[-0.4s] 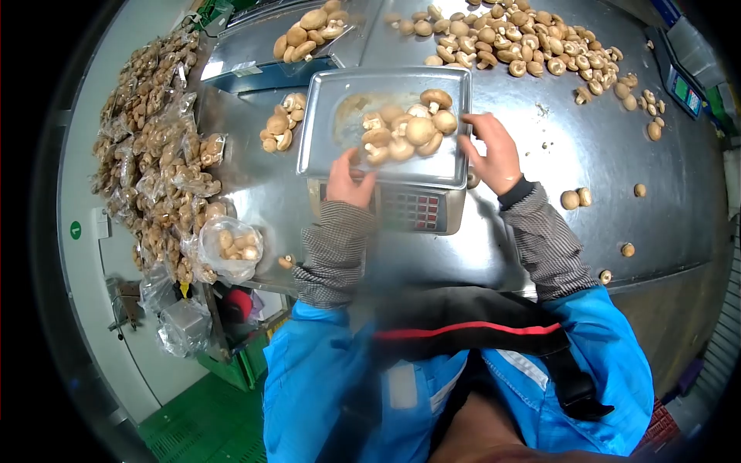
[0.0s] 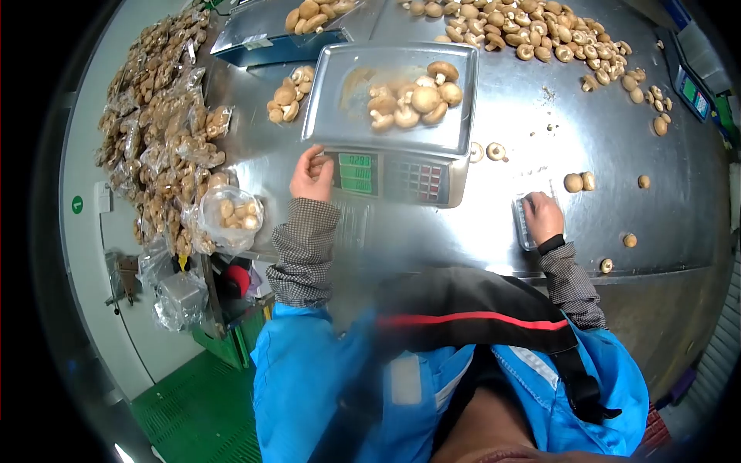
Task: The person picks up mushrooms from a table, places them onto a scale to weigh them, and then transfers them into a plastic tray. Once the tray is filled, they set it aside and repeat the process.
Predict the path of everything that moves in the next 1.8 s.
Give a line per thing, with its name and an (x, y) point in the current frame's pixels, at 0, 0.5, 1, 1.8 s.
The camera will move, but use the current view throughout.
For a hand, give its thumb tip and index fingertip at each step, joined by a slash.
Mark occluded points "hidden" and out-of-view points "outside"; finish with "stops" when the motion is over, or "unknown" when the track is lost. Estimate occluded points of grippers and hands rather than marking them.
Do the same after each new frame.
clear plastic tray: (533, 220) (542, 217) (524, 197) (520, 194)
left hand: (330, 164)/(321, 150) (339, 224)/(329, 213) (352, 256)/(350, 246) (373, 288)/(367, 279)
right hand: (526, 202)/(530, 201) (512, 209)/(523, 196) (514, 174)/(522, 167) (530, 190)/(527, 172)

